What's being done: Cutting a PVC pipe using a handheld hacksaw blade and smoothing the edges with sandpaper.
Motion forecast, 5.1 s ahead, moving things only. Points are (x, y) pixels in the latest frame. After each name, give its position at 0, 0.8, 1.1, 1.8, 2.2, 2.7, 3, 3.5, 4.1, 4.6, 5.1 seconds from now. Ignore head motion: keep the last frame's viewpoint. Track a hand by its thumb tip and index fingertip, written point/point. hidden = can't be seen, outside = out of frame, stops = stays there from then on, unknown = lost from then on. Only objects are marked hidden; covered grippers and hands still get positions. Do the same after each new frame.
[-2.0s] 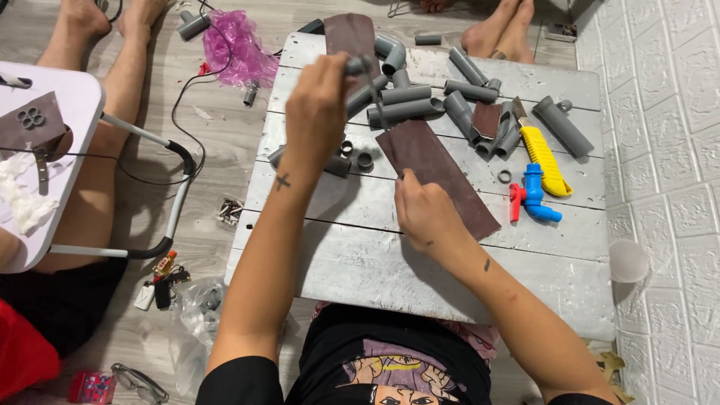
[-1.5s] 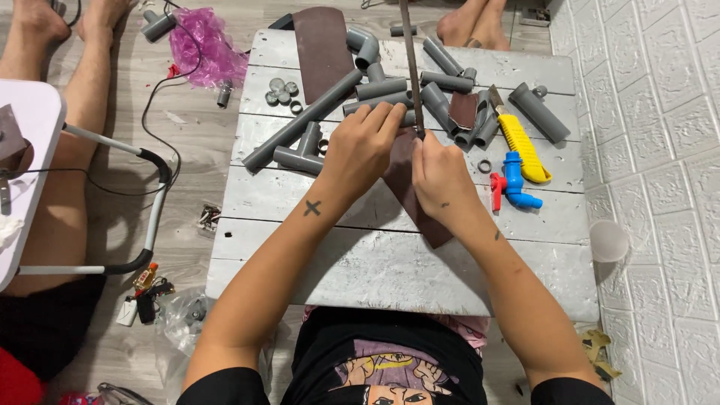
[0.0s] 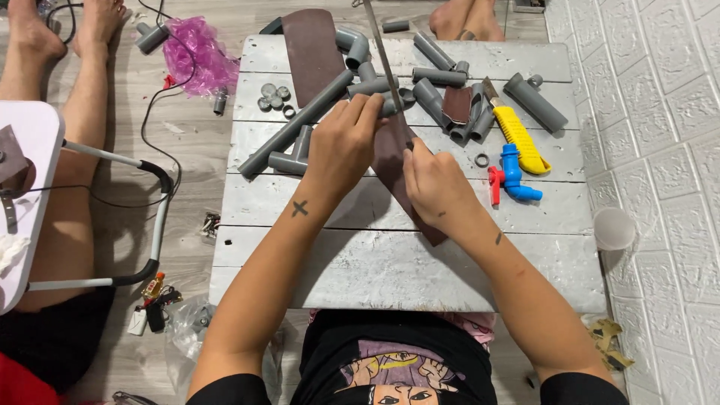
hacksaw blade with black taped handle: (387, 70) (366, 98) (353, 93) (364, 76) (352, 95) (350, 92) (351, 100) (347, 100) (351, 91) (353, 92) (337, 99)
short grey PVC pipe: (385, 106) (348, 81) (305, 65) (354, 92) (334, 81) (334, 83) (325, 81) (319, 79) (334, 77) (333, 72) (301, 62)
left hand: (390, 112)/(380, 94) (343, 88)/(347, 76) (306, 78)/(299, 61) (358, 94)/(351, 79) (337, 91)/(329, 74) (335, 90)/(326, 73) (327, 86)/(318, 70) (322, 81)/(314, 68) (333, 86)/(327, 68) (333, 78)/(328, 64) (307, 66)/(296, 53)
right hand: (409, 154)/(411, 160) (384, 179)/(389, 172) (385, 182)/(391, 185) (389, 171)/(396, 163) (383, 184)/(393, 192) (381, 182)/(391, 190) (378, 181)/(389, 191) (381, 182)/(389, 189) stops

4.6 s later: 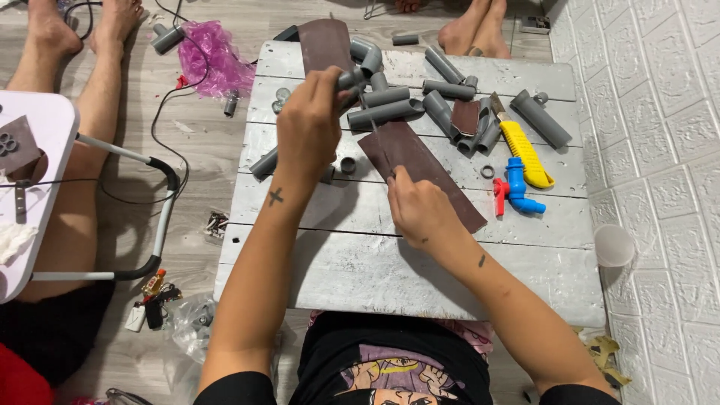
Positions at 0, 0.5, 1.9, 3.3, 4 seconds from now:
hacksaw blade with black taped handle: (362, 100) (346, 106) (332, 156) (411, 80) (385, 89)
short grey PVC pipe: (344, 80) (315, 70) (263, 55) (404, 127) (371, 100)
left hand: (344, 86)/(340, 73) (319, 74)/(310, 61) (268, 64)/(261, 48) (407, 132)/(401, 113) (380, 109)/(367, 95)
right hand: (392, 185)/(399, 189) (387, 188)/(398, 192) (388, 190)/(397, 194) (418, 157)/(422, 150) (397, 170)/(401, 174)

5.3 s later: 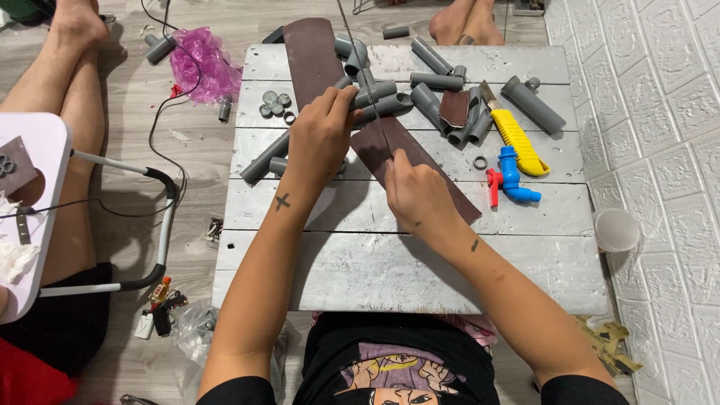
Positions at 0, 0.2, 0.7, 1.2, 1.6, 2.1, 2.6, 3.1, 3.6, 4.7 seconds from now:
hacksaw blade with black taped handle: (363, 77) (363, 78) (338, 111) (357, 84) (375, 77) (334, 95) (337, 94) (335, 90) (340, 102) (406, 128)
short grey PVC pipe: (359, 100) (358, 99) (317, 79) (350, 96) (371, 103) (308, 79) (318, 83) (318, 84) (314, 77) (359, 124)
left hand: (362, 105)/(355, 91) (360, 104)/(353, 91) (319, 88)/(311, 73) (349, 104)/(344, 85) (374, 109)/(363, 92) (312, 87)/(304, 74) (319, 89)/(311, 78) (318, 90)/(312, 79) (316, 83)/(309, 71) (380, 124)/(383, 136)
right hand: (391, 165)/(398, 163) (390, 165)/(396, 165) (375, 184)/(385, 195) (385, 169)/(393, 178) (390, 155)/(397, 154) (379, 173)/(389, 183) (376, 172)/(385, 182) (375, 173)/(384, 185) (378, 179)/(389, 188) (495, 120)/(481, 119)

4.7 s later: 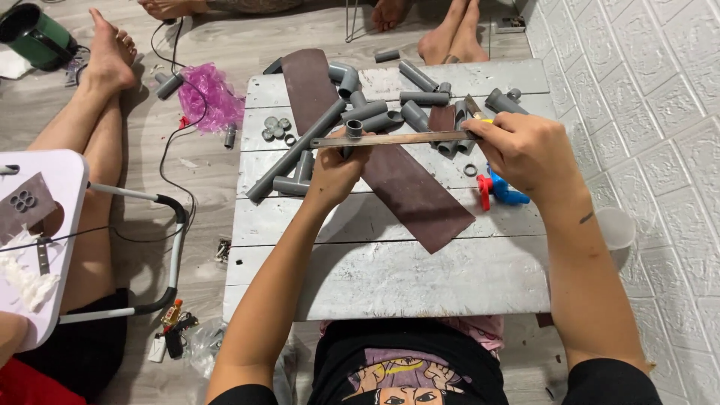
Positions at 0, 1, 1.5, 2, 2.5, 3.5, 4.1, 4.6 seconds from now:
hacksaw blade with black taped handle: (396, 138) (378, 140) (393, 134) (403, 129) (357, 140) (340, 163) (398, 135) (391, 133)
short grey PVC pipe: (351, 137) (351, 138) (341, 132) (334, 129) (362, 144) (370, 157) (327, 134) (320, 129)
left hand: (371, 136)/(374, 147) (386, 125)/(373, 150) (369, 122)/(364, 149) (358, 120)/(354, 145) (389, 140)/(378, 161) (398, 151)/(384, 177) (359, 125)/(343, 160) (349, 125)/(340, 150)
right hand: (480, 124)/(467, 124) (463, 136)/(447, 129) (469, 130)/(455, 123) (479, 127)/(466, 120) (435, 147)/(421, 138) (424, 147)/(427, 155) (473, 114)/(472, 121) (465, 121)/(461, 127)

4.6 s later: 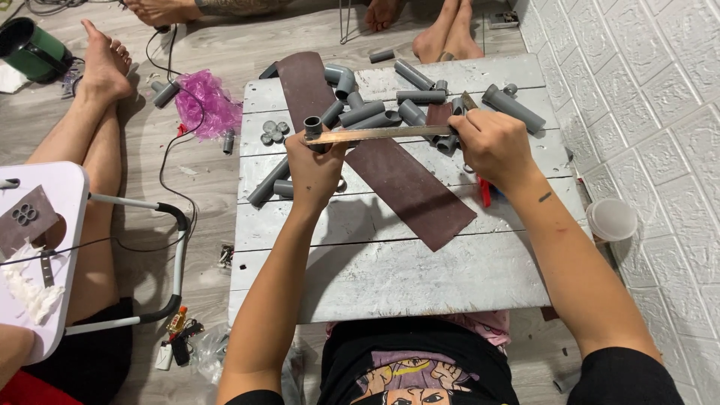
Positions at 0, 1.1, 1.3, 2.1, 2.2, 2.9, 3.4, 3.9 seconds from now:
hacksaw blade with black taped handle: (386, 133) (370, 120) (354, 116) (358, 122) (360, 126) (424, 112) (465, 165) (653, 211)
short grey PVC pipe: (314, 133) (347, 121) (379, 132) (321, 117) (315, 111) (395, 155) (418, 172) (377, 213)
left hand: (343, 127)/(335, 152) (360, 132)/(354, 124) (387, 148)/(381, 135) (330, 119)/(325, 108) (323, 115)/(325, 112) (400, 160)/(398, 147) (420, 177)/(414, 165) (383, 218)/(378, 204)
right hand: (458, 118)/(455, 123) (443, 132)/(442, 135) (429, 150)/(426, 145) (422, 170)/(432, 168) (423, 168)/(430, 167) (458, 181)/(464, 186) (464, 249)/(470, 262) (553, 252)/(539, 276)

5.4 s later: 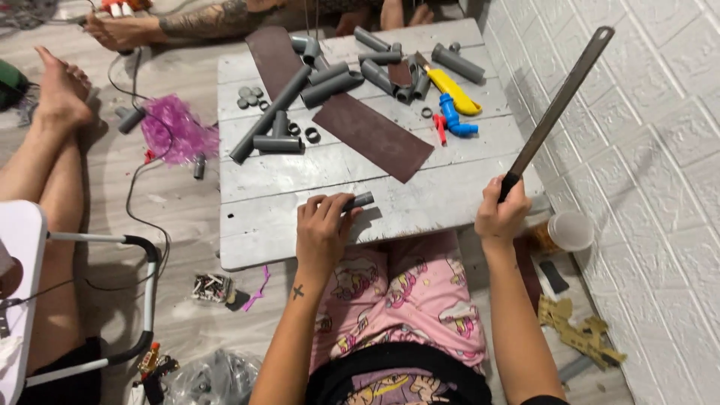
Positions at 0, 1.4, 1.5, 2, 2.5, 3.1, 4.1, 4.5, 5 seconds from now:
hacksaw blade with black taped handle: (557, 107) (580, 132) (581, 135) (396, 202) (384, 200) (378, 184) (391, 246) (388, 225) (379, 186)
short grey PVC pipe: (356, 201) (359, 199) (360, 199) (371, 204) stops
left hand: (363, 207)/(354, 193) (365, 203)/(357, 189) (365, 204)/(357, 189) (373, 207)/(367, 197) stops
right hand: (501, 175)/(492, 190) (507, 196)/(503, 198) (508, 198)/(503, 199) (404, 271)/(411, 283) (394, 269)/(402, 280) (389, 247)/(395, 257) (404, 324)/(413, 308) (400, 295)/(407, 294) (392, 257)/(399, 257)

